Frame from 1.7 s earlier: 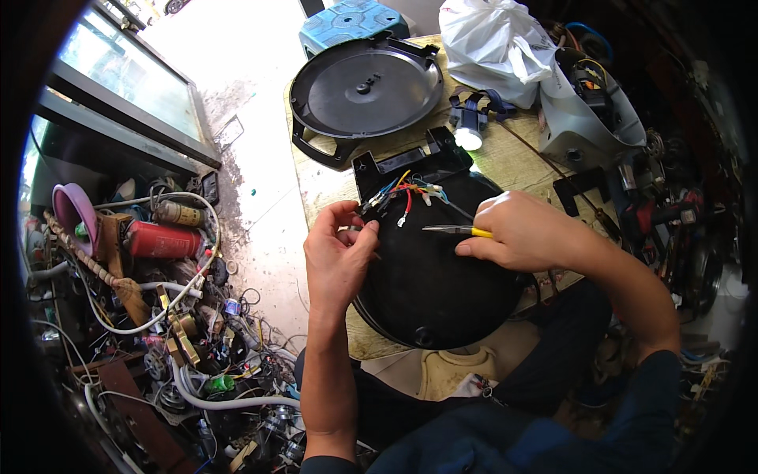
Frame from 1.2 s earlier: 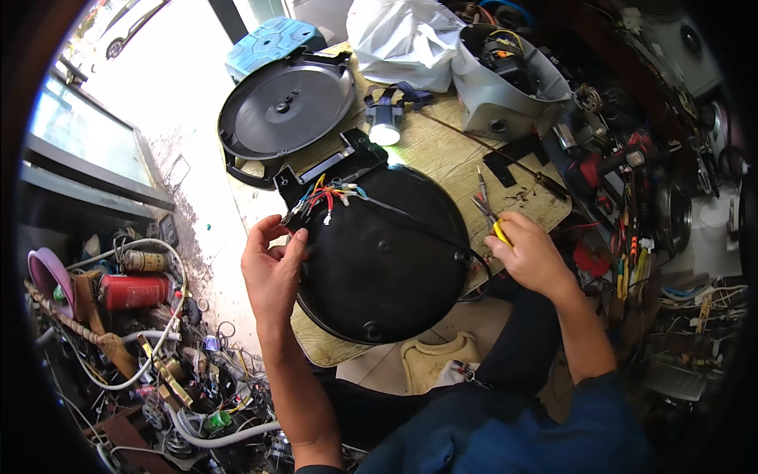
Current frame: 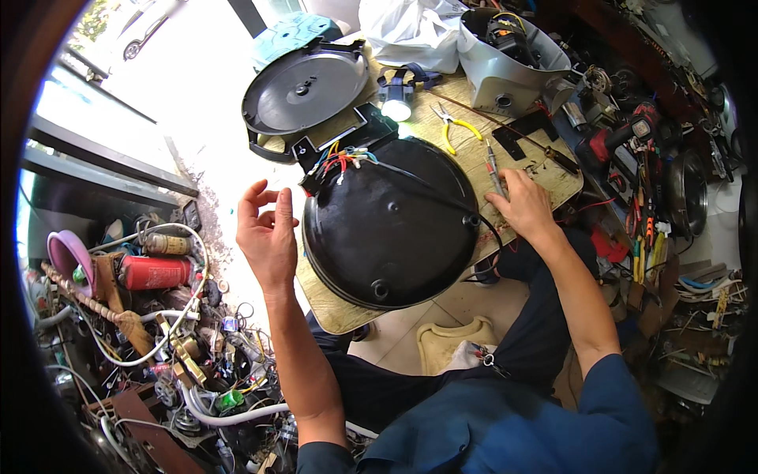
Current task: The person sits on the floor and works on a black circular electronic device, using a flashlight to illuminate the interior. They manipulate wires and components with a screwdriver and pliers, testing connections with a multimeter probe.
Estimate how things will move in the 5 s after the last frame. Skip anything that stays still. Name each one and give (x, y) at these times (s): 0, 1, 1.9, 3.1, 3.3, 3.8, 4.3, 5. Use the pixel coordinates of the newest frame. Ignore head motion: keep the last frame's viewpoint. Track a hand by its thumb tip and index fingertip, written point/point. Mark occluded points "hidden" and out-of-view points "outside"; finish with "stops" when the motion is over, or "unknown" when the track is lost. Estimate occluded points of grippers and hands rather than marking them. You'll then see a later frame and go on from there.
grey multimeter probe with red tip and lead: (494, 167) (462, 331) (481, 361) (405, 195) (386, 192) (378, 188) (371, 190) (380, 187)
grey multimeter probe with black lead: (495, 181) (439, 318) (348, 368) (306, 293) (306, 294) (304, 296) (300, 295) (300, 289)
left hand: (286, 191)/(267, 180) (338, 305)/(332, 300) (349, 350)/(331, 343) (311, 281)/(315, 282) (310, 279)/(314, 279) (311, 280)/(315, 282) (307, 279)/(313, 281) (305, 280)/(310, 278)
right hand: (492, 193)/(504, 177) (459, 354)/(444, 348) (486, 359)/(454, 329) (388, 199)/(386, 190) (372, 197)/(372, 185) (362, 194)/(365, 182) stops

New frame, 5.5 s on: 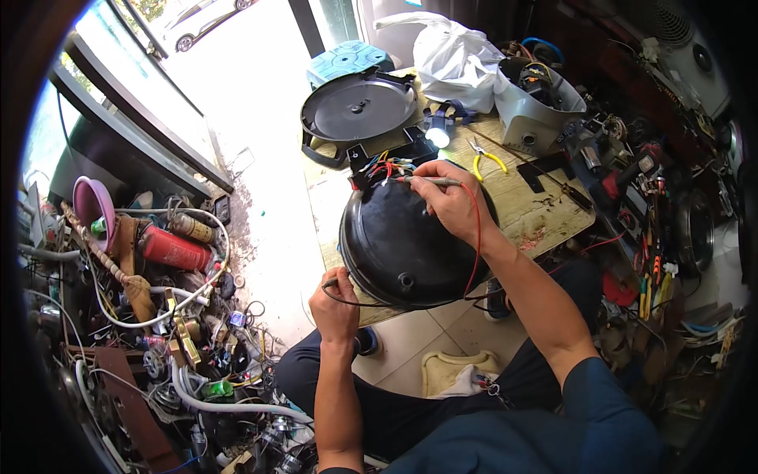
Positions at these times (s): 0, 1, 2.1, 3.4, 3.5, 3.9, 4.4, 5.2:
grey multimeter probe with red tip and lead: (431, 181) (412, 185) (434, 187) (573, 305) (567, 299) (548, 304) (551, 306) (530, 295)
grey multimeter probe with black lead: (332, 282) (326, 277) (338, 279) (530, 333) hidden hidden hidden (501, 330)
left hand: (343, 269)/(344, 272) (334, 267)/(337, 273) (346, 268)/(348, 271) (518, 344)/(530, 331) (515, 329)/(521, 318) (507, 304)/(504, 294) (482, 321)/(473, 326) (513, 333)/(512, 339)
right hand: (416, 181)/(417, 180) (397, 189)/(402, 186) (420, 189)/(420, 188) (556, 332)/(559, 309) (554, 322)/(554, 303) (546, 321)/(543, 303) (544, 312)/(541, 310) (523, 290)/(516, 294)

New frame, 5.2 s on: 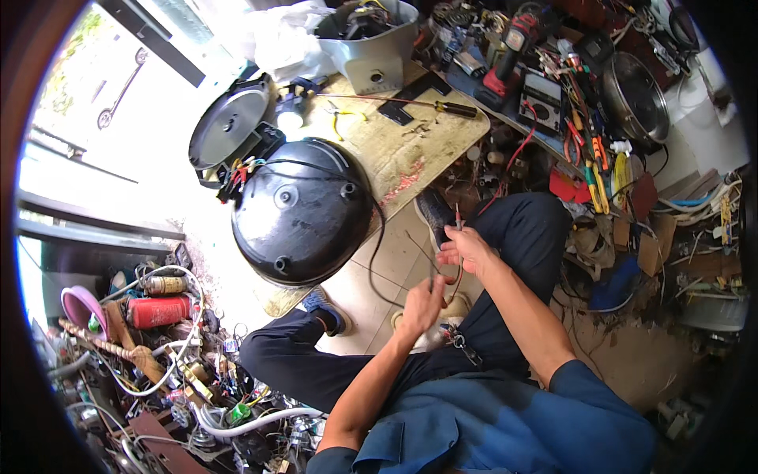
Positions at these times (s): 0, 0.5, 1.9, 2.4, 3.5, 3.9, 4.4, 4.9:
grey multimeter probe with red tip and lead: (458, 229) (460, 241) (447, 257) (413, 262) (414, 290) (408, 296) (387, 270) (383, 281)
grey multimeter probe with black lead: (431, 276) (436, 288) (426, 251) (384, 259) (380, 282) (371, 293) (383, 305) (384, 321)
black power cord with plug: (415, 296) (472, 261) (424, 278) (377, 282) (332, 274) (335, 275) (343, 275) (347, 283)
left hand: (442, 276)/(450, 281) (444, 319)/(453, 303) (428, 367)/(423, 320) (352, 273)/(387, 253) (337, 284)/(331, 253) (341, 285)/(335, 254) (343, 284)/(342, 255) (344, 292)/(346, 264)
right hand: (448, 226)/(444, 232) (439, 248)/(439, 253) (418, 290)/(417, 267) (384, 284)/(375, 263) (391, 300)/(392, 296) (390, 305)/(390, 303) (384, 281)/(391, 264) (383, 290)/(383, 279)

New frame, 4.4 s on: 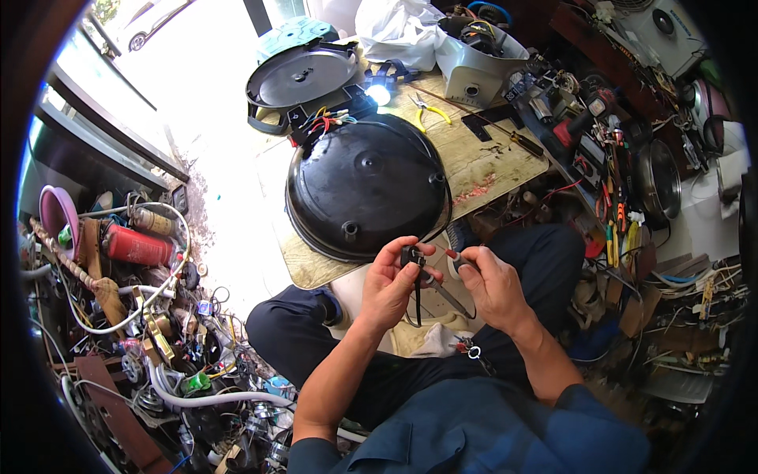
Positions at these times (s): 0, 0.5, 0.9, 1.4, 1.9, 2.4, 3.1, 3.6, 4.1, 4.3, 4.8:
grey multimeter probe with red tip and lead: (462, 261) (454, 271) (450, 283) (456, 269) (455, 271) (453, 189) (383, 149) (379, 148) (374, 161) stops
grey multimeter probe with black lead: (447, 295) (440, 312) (437, 321) (441, 317) (445, 313) (440, 276) (377, 197) (371, 193) stops
black power cord with plug: (411, 257) (413, 267) (414, 276) (416, 269) (422, 270) (407, 236) (344, 170) (336, 167) stops
left hand: (412, 265)/(413, 238) (410, 275)/(414, 248) (410, 283)/(414, 256) (414, 276)/(417, 253) (420, 280)/(427, 255) (403, 245)/(406, 216) (340, 172)/(343, 157) (333, 168)/(336, 156) stops
right hand: (460, 270)/(465, 257) (452, 280)/(453, 269) (450, 290)/(452, 278) (455, 279)/(458, 267) (459, 274)/(456, 266) (458, 198)/(450, 189) (393, 159)/(381, 145) (390, 159)/(377, 142) (380, 168)/(370, 153) stops

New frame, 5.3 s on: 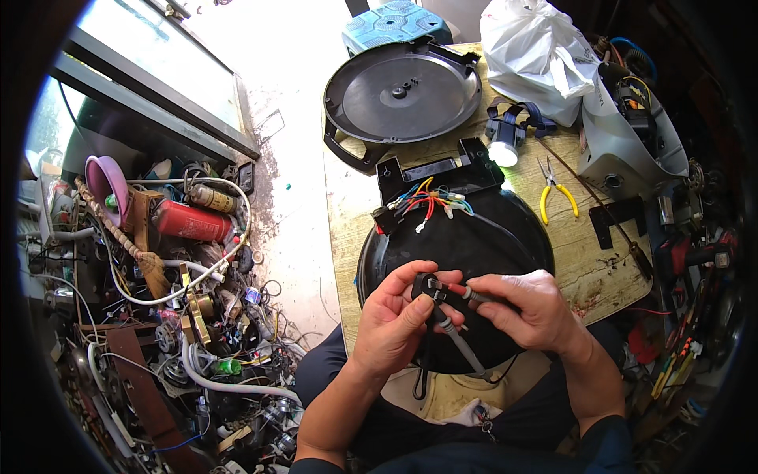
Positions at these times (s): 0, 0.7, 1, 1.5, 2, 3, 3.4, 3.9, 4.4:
grey multimeter probe with red tip and lead: (476, 296) (469, 297) (464, 298) (452, 296) (486, 293) (584, 245) (580, 226) (596, 204) (537, 275)
grey multimeter probe with black lead: (459, 341) (411, 323) (407, 325) (428, 338) (455, 330) (561, 240) (562, 230) stops
black power cord with plug: (426, 287) (394, 280) (389, 279) (399, 286) (409, 280) (407, 272) (423, 277) (436, 280) (421, 273)
left hand: (425, 296)/(432, 261) (386, 278)/(388, 246) (384, 276)/(389, 248) (396, 286)/(398, 253) (407, 291)/(406, 255) (407, 283)/(404, 247) (426, 286)/(425, 250) (435, 287)/(439, 252) (415, 274)/(425, 249)
right hand: (483, 305)/(476, 281) (475, 316)/(464, 286) (471, 316)/(458, 290) (471, 312)/(463, 285) (477, 322)/(474, 274) (565, 267)/(567, 215) (578, 245)/(575, 207) (603, 210)/(592, 193) (533, 311)/(521, 250)

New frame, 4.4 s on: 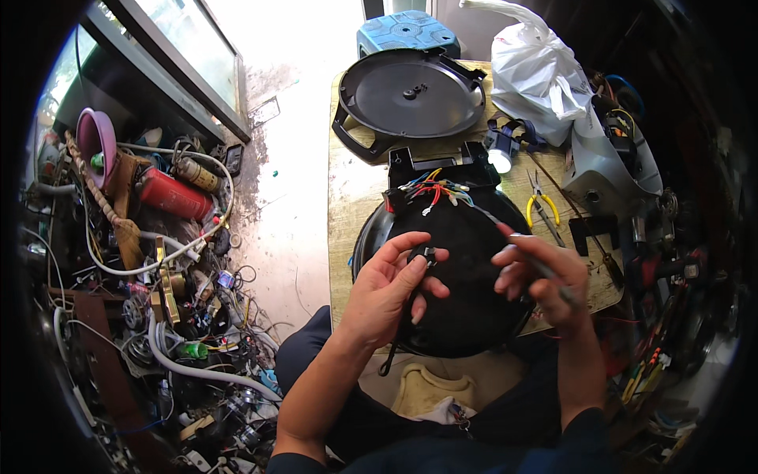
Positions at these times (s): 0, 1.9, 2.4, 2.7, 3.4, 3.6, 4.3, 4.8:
grey multimeter probe with red tip and lead: (532, 258) (434, 305) (431, 307) (427, 309) (432, 307) (425, 306) (402, 301) (392, 298)
grey multimeter probe with black lead: (550, 226) (540, 227) (546, 224) (557, 225) (472, 268) (458, 260) (441, 264) (439, 266)
black power cord with plug: (422, 256) (409, 247) (403, 248) (397, 250) (406, 250) (401, 249) (383, 245) (376, 240)
left hand: (418, 255)/(426, 235) (402, 255)/(401, 226) (401, 256)/(397, 230) (396, 257)/(394, 232) (404, 256)/(401, 231) unknown
right hand: (528, 290)/(518, 238) (537, 238)/(548, 227) (549, 231)/(556, 219) (564, 223)/(560, 191) (459, 273)/(459, 245) (449, 266)/(448, 236) (434, 267)/(430, 233) (427, 265)/(425, 237)

